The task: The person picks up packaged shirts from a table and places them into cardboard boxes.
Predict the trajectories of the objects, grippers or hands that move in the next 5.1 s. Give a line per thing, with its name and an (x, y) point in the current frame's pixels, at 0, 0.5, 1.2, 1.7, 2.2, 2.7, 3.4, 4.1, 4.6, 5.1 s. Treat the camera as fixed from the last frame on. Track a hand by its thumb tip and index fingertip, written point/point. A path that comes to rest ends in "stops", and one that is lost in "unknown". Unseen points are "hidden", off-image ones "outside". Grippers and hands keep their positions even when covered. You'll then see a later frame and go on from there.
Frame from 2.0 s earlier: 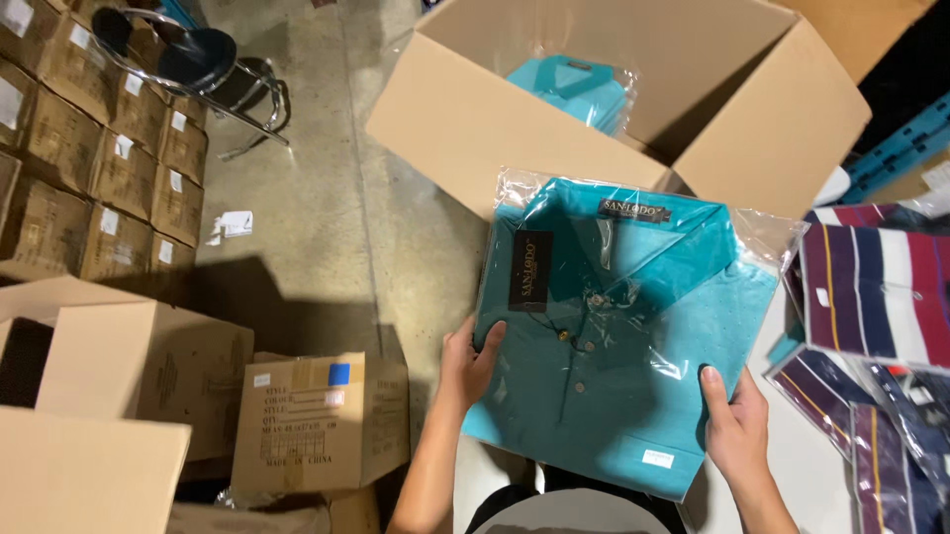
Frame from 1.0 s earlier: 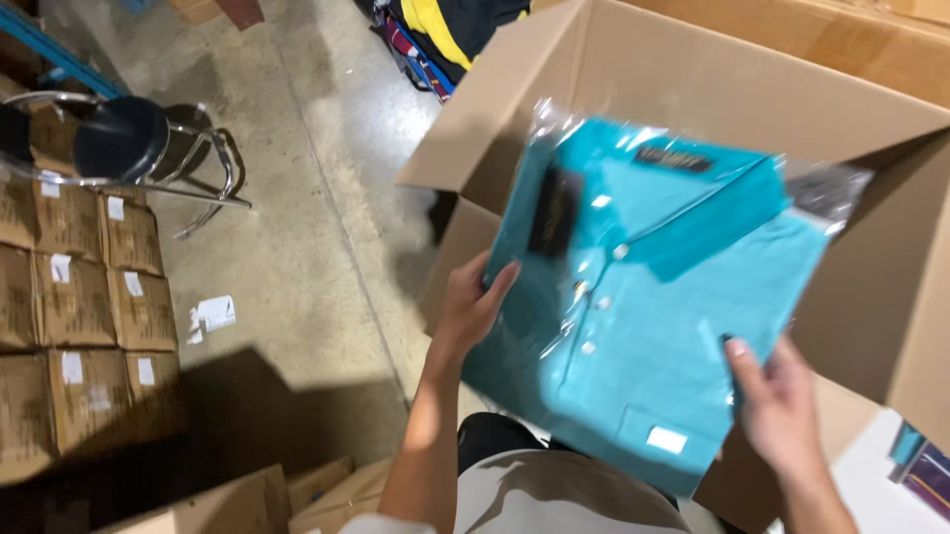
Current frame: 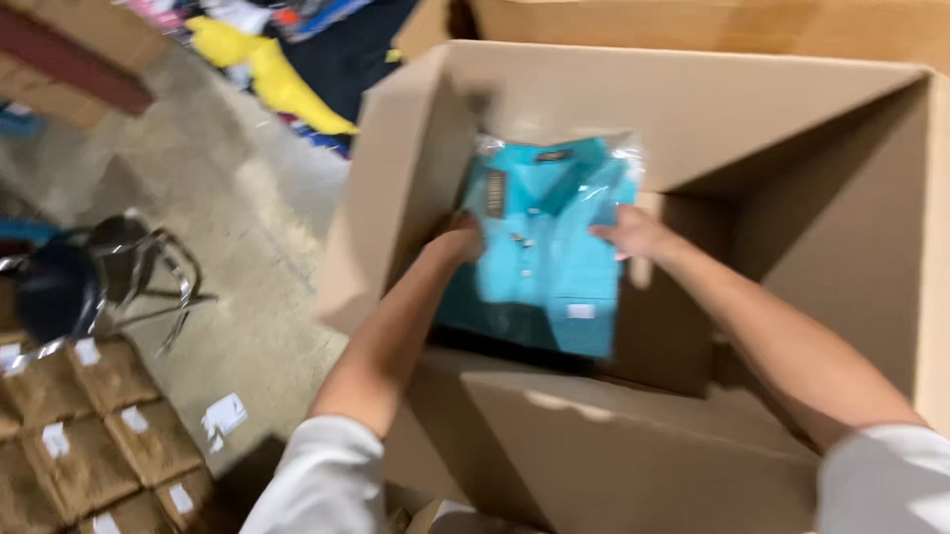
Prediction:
maroon, white and navy striped polo in bag: outside outside outside outside outside outside (947, 354) (909, 360) (914, 359) (900, 370)
left hand: (478, 240)/(473, 221) (478, 252)/(475, 234) (675, 452)/(697, 449) outside outside (911, 354)/(884, 342) (826, 426)/(802, 421) (856, 449)/(837, 396) (857, 450)/(840, 397) (882, 453)/(834, 399)
right hand: (591, 229)/(610, 243) (593, 246)/(621, 266) outside/(775, 497) outside outside outside outside outside outside outside

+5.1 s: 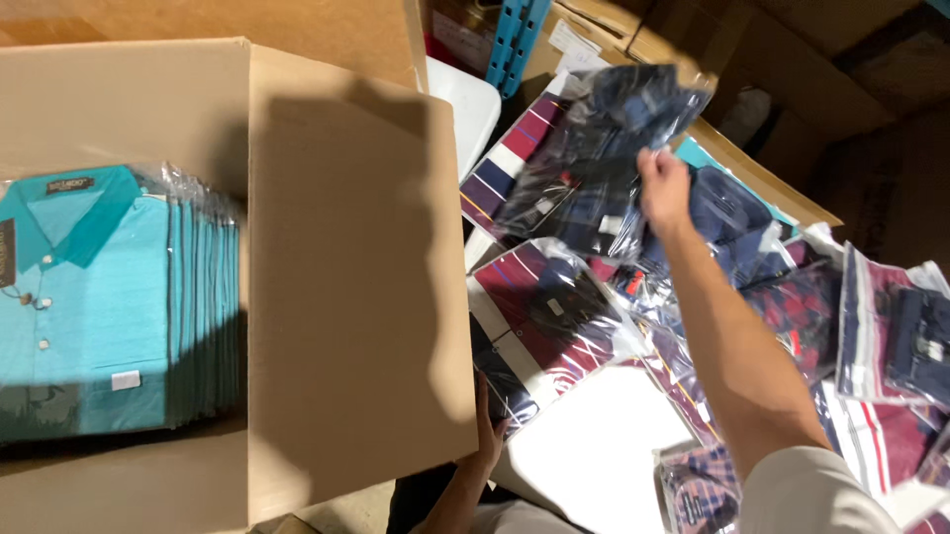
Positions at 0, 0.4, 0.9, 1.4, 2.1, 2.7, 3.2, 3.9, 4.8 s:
blue and black plaid shirt in bag: (597, 163) (767, 329) (712, 518) outside outside outside outside outside outside
left hand: (520, 413)/(484, 373) (525, 323)/(575, 322) (644, 461)/(626, 438) outside outside outside outside outside outside
right hand: (645, 153)/(647, 177) (817, 382)/(823, 413) outside outside outside outside outside outside outside

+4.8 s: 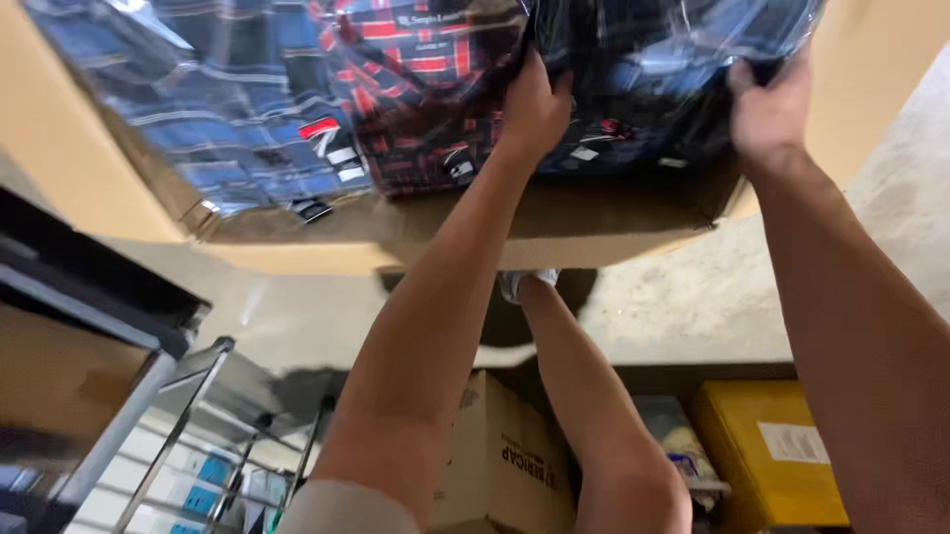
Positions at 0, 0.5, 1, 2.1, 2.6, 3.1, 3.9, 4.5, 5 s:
blue and black plaid shirt in bag: (661, 74) (681, 41) outside hidden hidden hidden hidden hidden hidden
left hand: (570, 70)/(541, 38) (537, 179)/(542, 168) outside outside outside outside outside outside outside
right hand: (734, 60)/(774, 16) (676, 168)/(689, 186) (550, 465)/(538, 442) outside outside outside outside outside outside

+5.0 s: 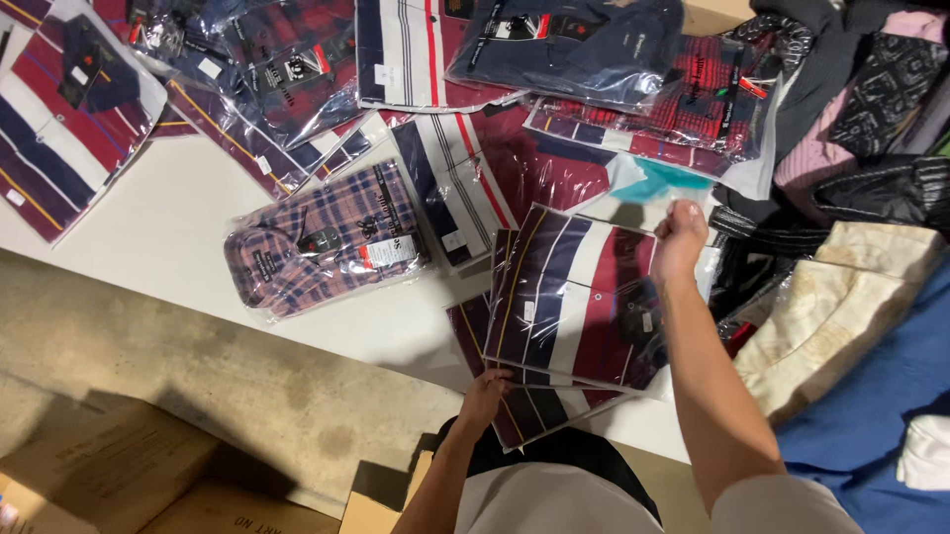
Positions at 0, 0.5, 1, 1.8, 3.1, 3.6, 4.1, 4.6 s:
maroon, white and navy striped polo in bag: (531, 398) (528, 413) (520, 382) hidden hidden hidden hidden hidden
teal polo shirt in plastic bag: (656, 178) (700, 370) (652, 394) outside outside outside outside outside
left hand: (498, 379)/(510, 373) (525, 356)/(564, 370) (601, 409)/(596, 387) outside outside outside outside outside
right hand: (686, 202)/(671, 210) (640, 443)/(624, 449) (686, 493)/(657, 487) (613, 485)/(591, 463) (120, 509)/(163, 499) outside outside outside

